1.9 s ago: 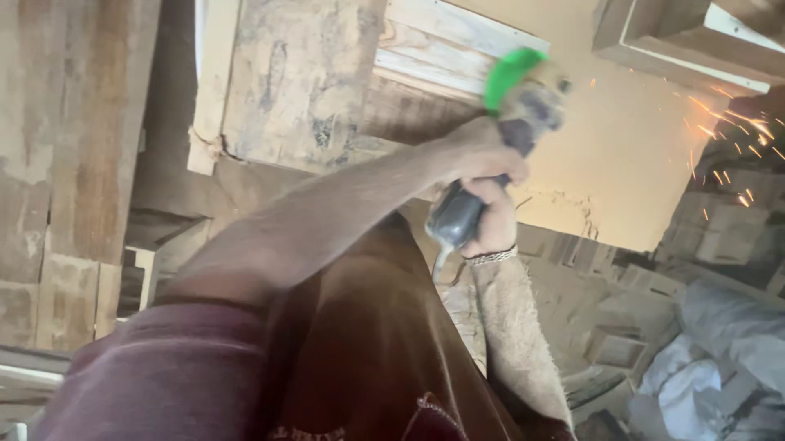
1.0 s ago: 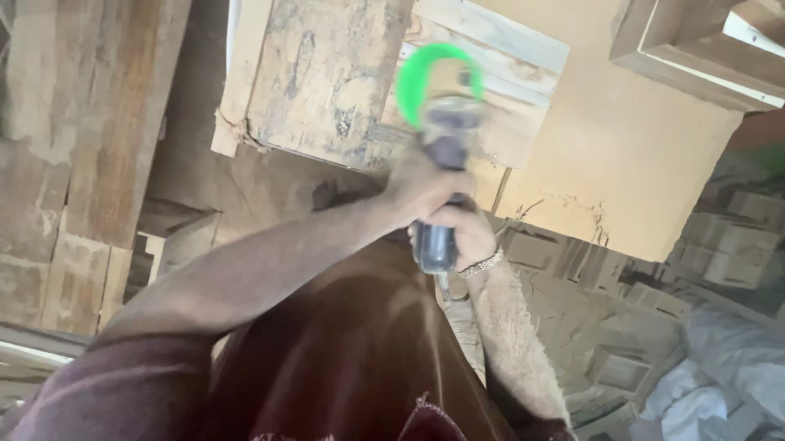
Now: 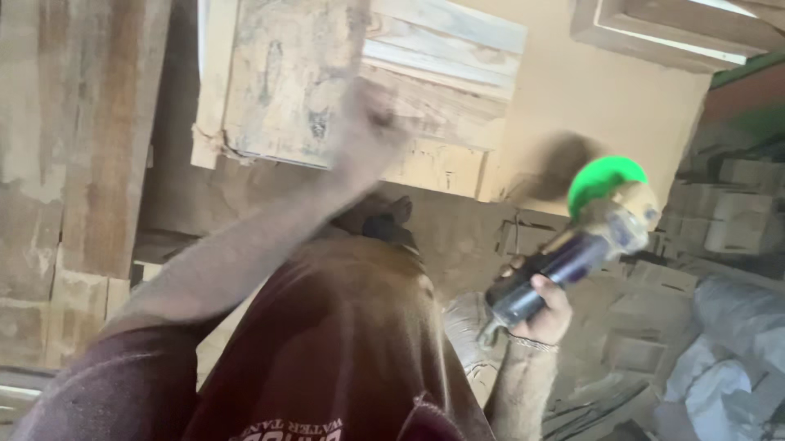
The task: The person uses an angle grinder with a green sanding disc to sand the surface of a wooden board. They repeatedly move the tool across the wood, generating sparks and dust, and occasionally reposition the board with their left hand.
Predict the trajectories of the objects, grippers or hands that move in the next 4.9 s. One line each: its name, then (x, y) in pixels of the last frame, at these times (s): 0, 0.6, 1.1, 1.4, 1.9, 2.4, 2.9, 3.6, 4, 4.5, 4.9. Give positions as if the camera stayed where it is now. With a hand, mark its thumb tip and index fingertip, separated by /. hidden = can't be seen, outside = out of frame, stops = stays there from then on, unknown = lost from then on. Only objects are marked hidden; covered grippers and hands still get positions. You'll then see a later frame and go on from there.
angle grinder with green disc: (579, 249) (650, 293) (626, 308) (619, 331) (621, 346) (649, 343) (659, 340) (611, 332) (592, 322) (507, 217) (388, 155)
wooden box with white face, grey-brown planks: (439, 74) (468, 72) outside outside outside hidden hidden hidden hidden hidden hidden
wooden box with white face, tan striped planks: (761, 7) (761, 7) (761, 7) (761, 7) (761, 7) outside (612, 28) (387, 61) (391, 62) (365, 67) (365, 67)
left hand: (418, 137)/(391, 99) (418, 37)/(398, 26) outside outside outside outside (464, 72)/(459, 12) (307, 79)/(292, 5) (358, 108)/(344, 65) (386, 171)/(374, 144) (416, 184)/(401, 165)
right hand: (540, 283)/(525, 261) (607, 314)/(600, 286) (584, 321)/(588, 288) (578, 338)/(583, 308) (580, 348)/(587, 319) (611, 346)/(613, 325) (618, 348)/(620, 324) (576, 345)/(576, 316) (545, 339)/(551, 305) (468, 260)/(464, 238) (377, 220)/(371, 204)

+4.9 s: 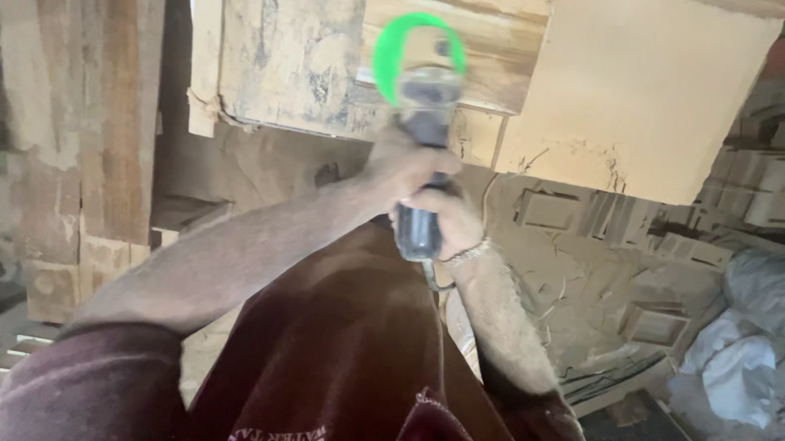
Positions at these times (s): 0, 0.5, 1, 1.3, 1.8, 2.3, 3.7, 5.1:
angle grinder with green disc: (424, 132) (507, 145) (516, 110) (505, 110) (458, 111) (500, 170) (404, 67) (405, 115)
left hand: (453, 163)/(437, 143) (526, 185)/(516, 169) (543, 134)/(526, 112) (521, 135)/(506, 126) (491, 137)/(468, 104) (522, 206)/(503, 202) (418, 107)/(409, 93) (433, 140)/(414, 111)
right hand: (411, 201)/(404, 184) (474, 199)/(467, 177) (494, 163)/(484, 154) (482, 163)/(473, 162) (448, 181)/(442, 166) (473, 236)/(470, 208) (367, 124)/(362, 121) (396, 181)/(393, 166)

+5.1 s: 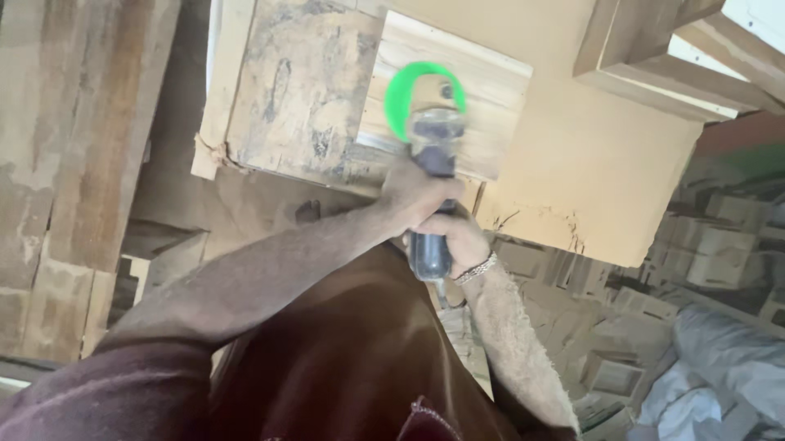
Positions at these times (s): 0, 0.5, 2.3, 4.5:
angle grinder with green disc: (433, 162) (521, 192) (604, 336) (628, 330)
wooden box with white face, tan striped planks: (460, 96) (460, 96) outside hidden
wooden box with white face, yellow and white planks: (751, 31) (751, 31) (751, 31) (438, 64)
left hand: (458, 186)/(439, 158) (545, 222)/(519, 191) outside (355, 43)/outside
right hand: (422, 220)/(417, 205) (496, 225)/(488, 206) (569, 344)/(574, 314) (592, 343)/(594, 312)

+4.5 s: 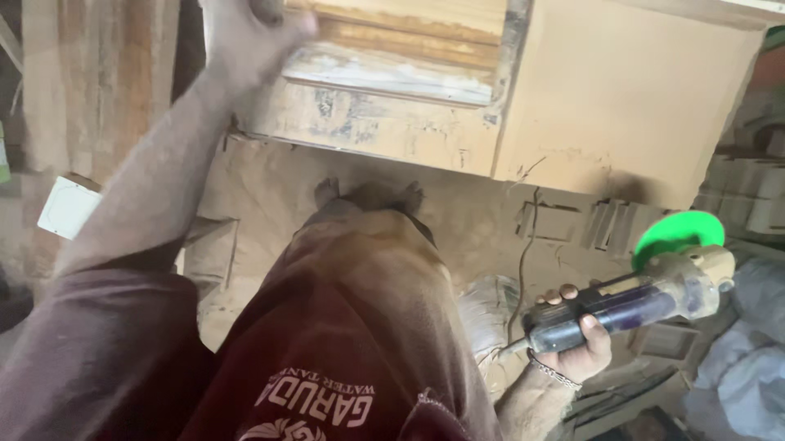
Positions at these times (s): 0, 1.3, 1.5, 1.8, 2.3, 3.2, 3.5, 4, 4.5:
angle grinder with green disc: (628, 306) (427, 137) (473, 151) (425, 135) (471, 157) (449, 140) (471, 156) (416, 130) (332, 108)
left hand: (305, 34)/outside (451, 172)/(439, 154) (487, 183)/(474, 167) (451, 161)/(422, 127) (491, 182)/(469, 143) (470, 174)/(445, 137) (481, 197)/(462, 184) (434, 159)/(421, 138) (356, 127)/(349, 116)
right hand: (587, 324)/(592, 289) (405, 194)/(395, 185) (440, 193)/(428, 182) (408, 194)/(397, 181) (446, 202)/(436, 190) (431, 204)/(420, 192) (442, 209)/(436, 194) (390, 182)/(385, 168) (324, 163)/(321, 151)

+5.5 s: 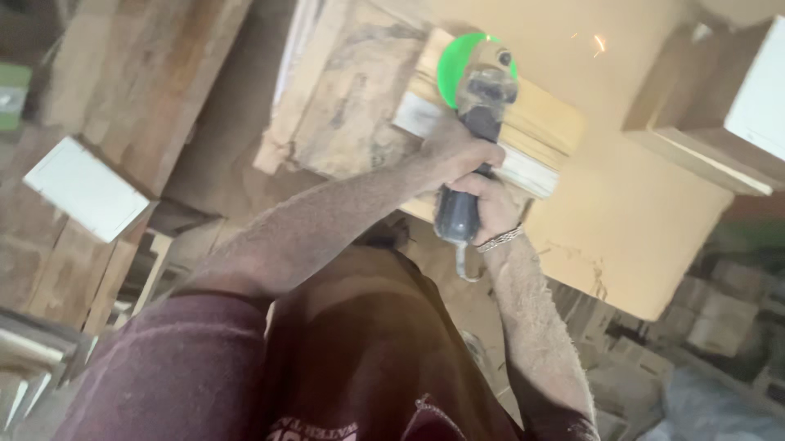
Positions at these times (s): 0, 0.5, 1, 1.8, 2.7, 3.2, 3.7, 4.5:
angle grinder with green disc: (476, 135) (538, 189) (469, 175) (642, 324) (661, 364) (640, 373) (638, 393) (661, 395)
wooden box with white face, yellow and white planks: (503, 116) (503, 116) (503, 116) (547, 134) (620, 120) outside outside hidden
wooden box with white face, brown and white planks: (742, 92) (742, 92) (742, 92) (742, 92) (742, 92) (742, 92) (742, 92) (700, 168)
left hand: (500, 158)/(488, 142) (551, 219)/(537, 205) (492, 203)/(473, 179) (494, 157)/(477, 135) (585, 83)/(569, 41) (505, 8)/outside (631, 121)/(699, 52) (782, 146)/(758, 139)
right hand: (457, 183)/(449, 170) (506, 213)/(504, 198) (452, 228)/(444, 217) (606, 343)/(604, 318) (627, 375)/(628, 348) (608, 378)/(613, 350) (606, 392)/(613, 368) (628, 401)/(637, 377)

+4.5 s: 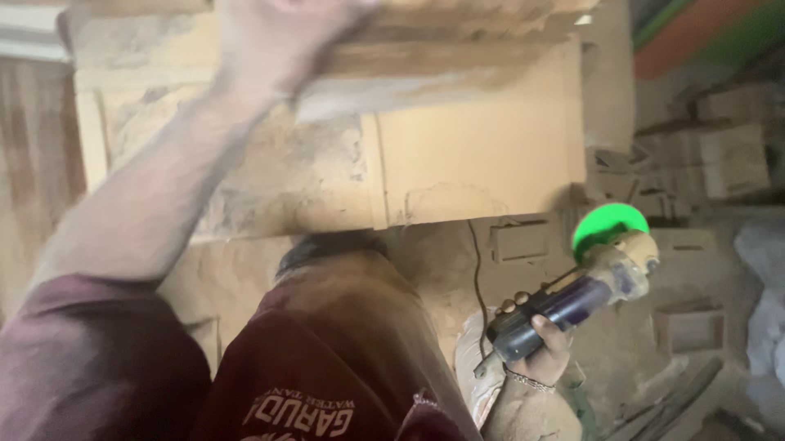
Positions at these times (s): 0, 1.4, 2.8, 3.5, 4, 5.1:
angle grinder with green disc: (574, 296) (389, 220) (269, 195) (225, 184) (196, 155) (327, 171)
wooden box with white face, brown and white planks: (442, 49) (270, 116) stops
left hand: outside/(350, 4) (300, 219)/(293, 204) (294, 207)/(290, 197) (248, 190)/(252, 180) (210, 162)/(216, 158) (340, 193)/(337, 189)
right hand: (537, 321)/(548, 289) (367, 266)/(372, 239) (273, 253)/(277, 238) (239, 236)/(238, 227) (183, 197)/(190, 189) (302, 205)/(307, 201)

